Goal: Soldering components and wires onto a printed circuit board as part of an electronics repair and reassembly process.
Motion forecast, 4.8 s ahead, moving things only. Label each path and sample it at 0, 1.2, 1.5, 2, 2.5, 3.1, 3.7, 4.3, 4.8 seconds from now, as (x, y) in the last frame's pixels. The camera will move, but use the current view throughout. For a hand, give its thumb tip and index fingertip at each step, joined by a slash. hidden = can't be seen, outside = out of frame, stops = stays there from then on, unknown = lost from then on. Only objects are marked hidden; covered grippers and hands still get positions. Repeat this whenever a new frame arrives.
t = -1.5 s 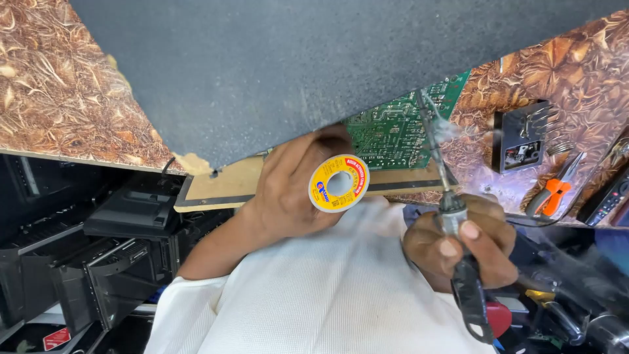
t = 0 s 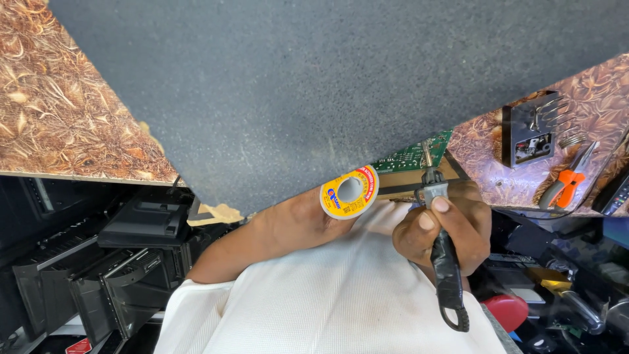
black-handled soldering iron: (436, 195) (438, 192) (438, 190) (438, 192) (438, 200) (585, 194) (594, 171) (475, 189) (465, 186)
solder spool with yellow label: (349, 191) (353, 186) (353, 185) (354, 185) (352, 185) (344, 177) (350, 177) (347, 182) (354, 186)
left hand: (361, 202)/(346, 202) (365, 202)/(350, 199) (360, 202)/(344, 201) (363, 197)/(347, 196) (366, 195)/(350, 189) (355, 186)/(351, 154) (370, 167)/(365, 149) (350, 196)/(341, 188) (359, 195)/(353, 196)
right hand: (428, 220)/(436, 203) (426, 220)/(440, 198) (428, 215)/(440, 199) (427, 220)/(441, 201) (427, 218)/(436, 211) (614, 217)/(569, 210) (617, 194)/(611, 180) (485, 214)/(496, 204) (470, 212)/(482, 201)

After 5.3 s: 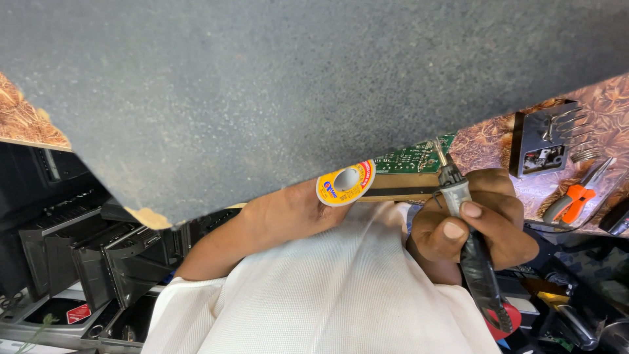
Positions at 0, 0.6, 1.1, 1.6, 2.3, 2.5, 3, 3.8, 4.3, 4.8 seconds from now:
black-handled soldering iron: (457, 198) (459, 198) (472, 205) (513, 212) (510, 209) (511, 209) (494, 202) (468, 194) (460, 194) (447, 195)
left hand: (346, 199)/(338, 196) (346, 197)/(343, 179) (343, 193)/(340, 176) (341, 196)/(330, 188) (343, 193)/(350, 159) (345, 191)/(347, 162) (344, 190)/(347, 158) (343, 187)/(350, 151) (343, 186)/(350, 152) (356, 181)/(343, 168)
right hand: (460, 226)/(473, 216) (462, 227)/(475, 217) (486, 233)/(492, 218) (550, 226)/(539, 211) (549, 221)/(541, 209) (548, 221)/(539, 207) (517, 232)/(516, 212) (481, 216)/(492, 203) (464, 213)/(475, 201) (439, 220)/(447, 206)

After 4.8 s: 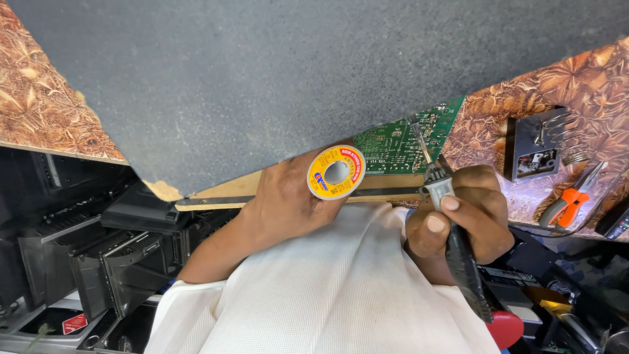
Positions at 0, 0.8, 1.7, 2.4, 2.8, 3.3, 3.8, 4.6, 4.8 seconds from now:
black-handled soldering iron: (441, 193) (450, 194) (455, 192) (455, 190) (461, 192) (455, 189) (468, 197) (581, 163) (583, 214)
left hand: (353, 180)/(340, 167) (348, 179)/(351, 147) (345, 180)/(348, 151) (346, 176)/(351, 146) (345, 177)/(350, 146) (344, 174)/(352, 148) (352, 170)/(350, 146) (344, 168)/(345, 156) (346, 165)/(349, 151)
right hand: (434, 217)/(441, 204) (455, 218)/(469, 209) (466, 217)/(478, 205) (466, 217)/(477, 203) (473, 218)/(482, 204) (468, 214)/(480, 200) (485, 221)/(493, 205) (581, 160)/(581, 147) (591, 243)/(588, 220)

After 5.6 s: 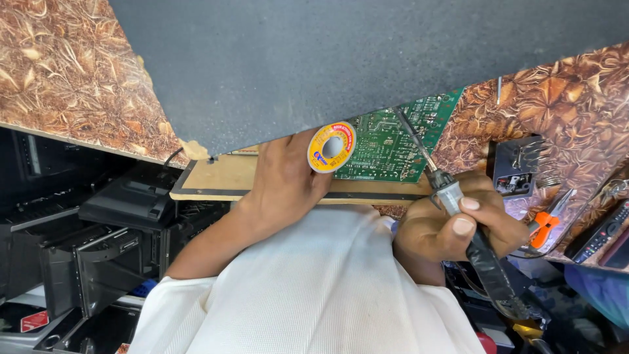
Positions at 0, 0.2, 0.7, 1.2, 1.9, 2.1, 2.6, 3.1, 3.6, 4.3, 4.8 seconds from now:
black-handled soldering iron: (451, 198) (454, 190) (456, 191) (450, 195) (447, 192) (448, 191) (452, 190) (432, 197) stops
solder spool with yellow label: (331, 148) (340, 148) (347, 124) (349, 121) (349, 117) (349, 116) (351, 114) (346, 111) stops
left hand: (318, 159)/(321, 149) (324, 160)/(318, 160) (339, 133)/(323, 144) (346, 132)/(323, 148) (345, 132)/(324, 149) (349, 128)/(325, 147) (348, 131)/(327, 145) (345, 125)/(324, 140) (344, 124)/(328, 136) stops
right hand: (470, 223)/(471, 209) (474, 213)/(471, 201) (476, 211)/(472, 198) (466, 219)/(464, 206) (456, 214)/(455, 200) (461, 213)/(461, 201) (467, 211)/(465, 198) (435, 220)/(434, 206) (428, 219)/(431, 203) (439, 220)/(438, 206) (436, 219)/(435, 205)

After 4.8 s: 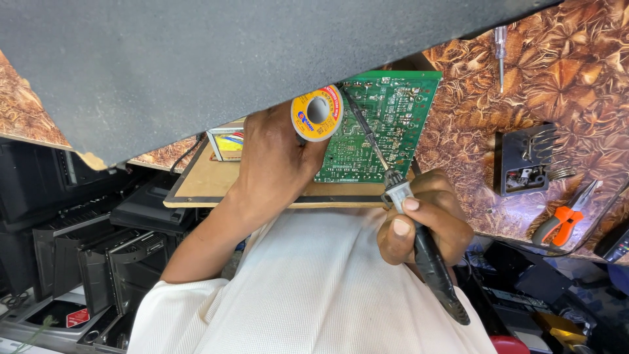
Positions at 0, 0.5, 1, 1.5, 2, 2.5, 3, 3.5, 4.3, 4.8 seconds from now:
black-handled soldering iron: (401, 197) (399, 195) (399, 194) (400, 197) (400, 198) (409, 203) (556, 263) (497, 224) (391, 203) (389, 197)
solder spool with yellow label: (316, 112) (319, 112) (320, 112) (297, 122) (294, 136) (294, 161) (293, 156) (300, 153) (311, 182) (309, 181)
left hand: (318, 124)/(299, 138) (316, 130)/(302, 139) (317, 127)/(306, 131) (306, 130)/(286, 148) (303, 143)/(287, 155) (297, 169)/(299, 147) (297, 163)/(292, 156) (304, 160)/(300, 136) (316, 171)/(311, 169) (314, 168)/(305, 172)
right hand: (405, 220)/(406, 205) (402, 220)/(402, 206) (400, 219)/(402, 206) (401, 222)/(404, 206) (403, 216)/(407, 207) (423, 227)/(433, 210) (558, 297)/(552, 254) (487, 239)/(510, 224) (386, 220)/(405, 218) (383, 214)/(399, 212)

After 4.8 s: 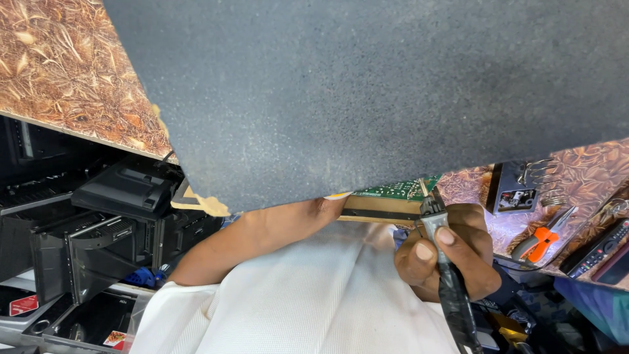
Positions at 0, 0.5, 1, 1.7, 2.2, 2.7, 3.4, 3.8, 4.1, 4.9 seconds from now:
black-handled soldering iron: (437, 227) (436, 227) (438, 228) (444, 233) (446, 230) (524, 236) (550, 177) (555, 172) (561, 175) (543, 171)
left hand: (345, 183)/(332, 184) (345, 183)/(334, 182) (345, 183)/(333, 183) (344, 185)/(344, 168) (345, 183)/(341, 170) (342, 185)/(340, 174) (352, 187)/(352, 175) (350, 188)/(351, 175) (348, 187)/(350, 175) (339, 187)/(344, 179)
right hand: (432, 244)/(447, 243) (430, 245)/(444, 241) (432, 246)/(445, 242) (441, 254)/(456, 247) (442, 249)/(458, 243) (548, 263)/(544, 240) (586, 179)/(563, 174) (583, 171)/(608, 166) (601, 181)/(577, 178) (578, 177)/(570, 169)

